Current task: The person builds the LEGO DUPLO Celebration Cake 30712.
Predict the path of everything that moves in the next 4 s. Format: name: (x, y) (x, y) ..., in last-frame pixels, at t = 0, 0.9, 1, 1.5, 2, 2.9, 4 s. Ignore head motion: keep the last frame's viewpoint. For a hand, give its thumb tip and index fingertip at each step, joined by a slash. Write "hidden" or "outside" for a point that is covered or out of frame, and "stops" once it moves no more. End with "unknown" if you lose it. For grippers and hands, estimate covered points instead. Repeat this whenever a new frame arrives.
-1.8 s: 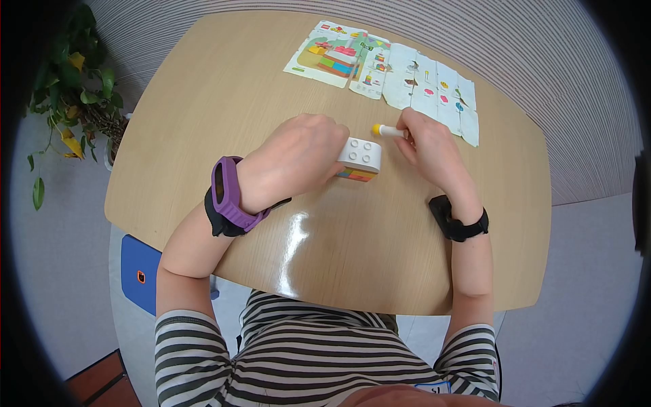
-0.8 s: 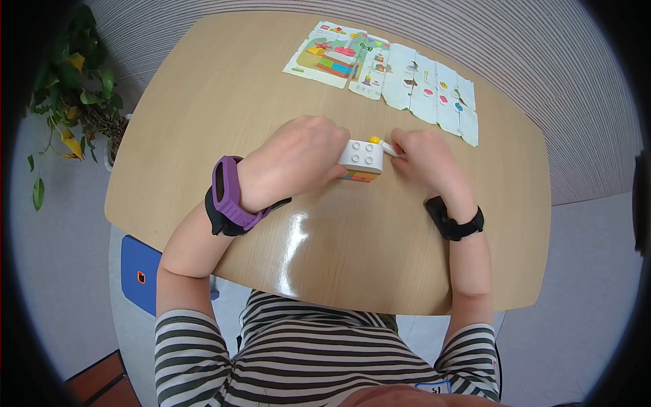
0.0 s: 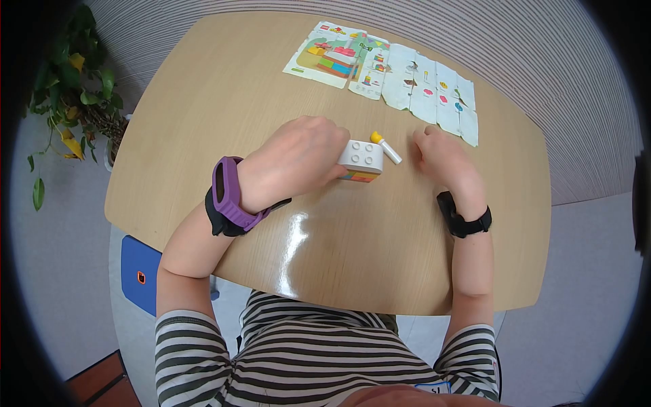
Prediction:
coral pink DUPLO flower: hidden (392, 135) (383, 127) (358, 149) (358, 150) (364, 153) (367, 157)
right hand: (425, 155)/(425, 147) (387, 143)/(383, 131) (382, 146)/(376, 133) (370, 160)/(360, 139) (365, 165)/(362, 142) (365, 161)/(374, 153) (370, 170)/(373, 160)

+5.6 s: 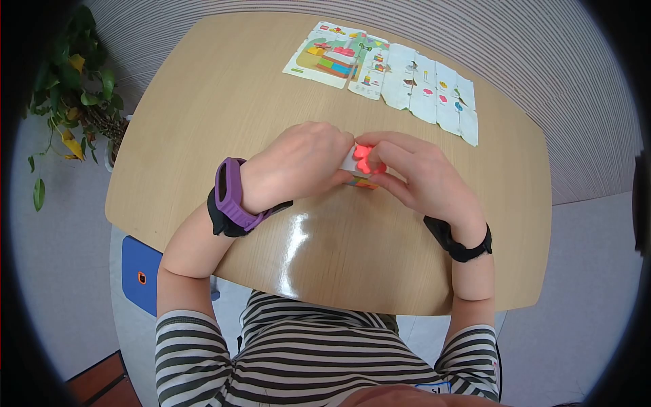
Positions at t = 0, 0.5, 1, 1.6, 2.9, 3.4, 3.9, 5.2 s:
white toy candle with yellow flame: hidden hidden (394, 155) (394, 155) (394, 155) (386, 149) (405, 112) (383, 129)
right hand: (374, 177)/(382, 167) (379, 174)/(383, 163) (381, 171)/(380, 148) (384, 171)/(382, 150) (403, 161)/(394, 138) (398, 159)/(393, 146) (401, 134)/(400, 117) (377, 147)/(379, 134)

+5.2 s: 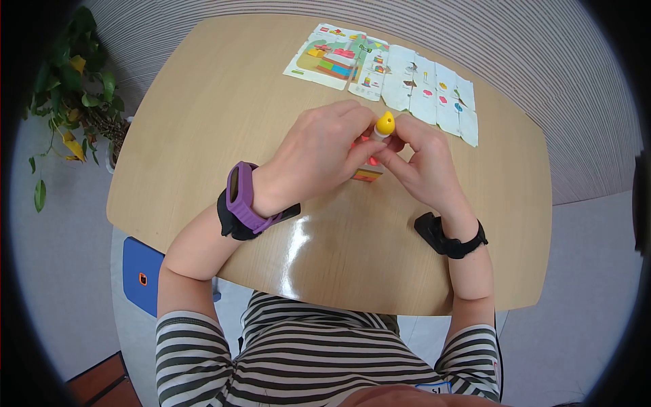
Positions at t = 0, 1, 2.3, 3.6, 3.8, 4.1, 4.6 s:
white-topped multicolor DUPLO brick stack: (367, 173) (363, 170) (356, 140) (361, 141) stops
white toy candle with yellow flame: (382, 130) (374, 134) (365, 100) stops
coral pink DUPLO flower: (370, 158) (365, 152) (358, 122) stops
left hand: (373, 144)/(367, 128) (361, 175)/(351, 145) (358, 148)/(353, 127) (357, 146)/(348, 125) stops
right hand: (377, 149)/(379, 135) (371, 181)/(371, 150) (358, 155)/(373, 134) (386, 342)/(391, 343) (387, 345)/(393, 339) (384, 344)/(393, 329) (382, 339)/(393, 331)

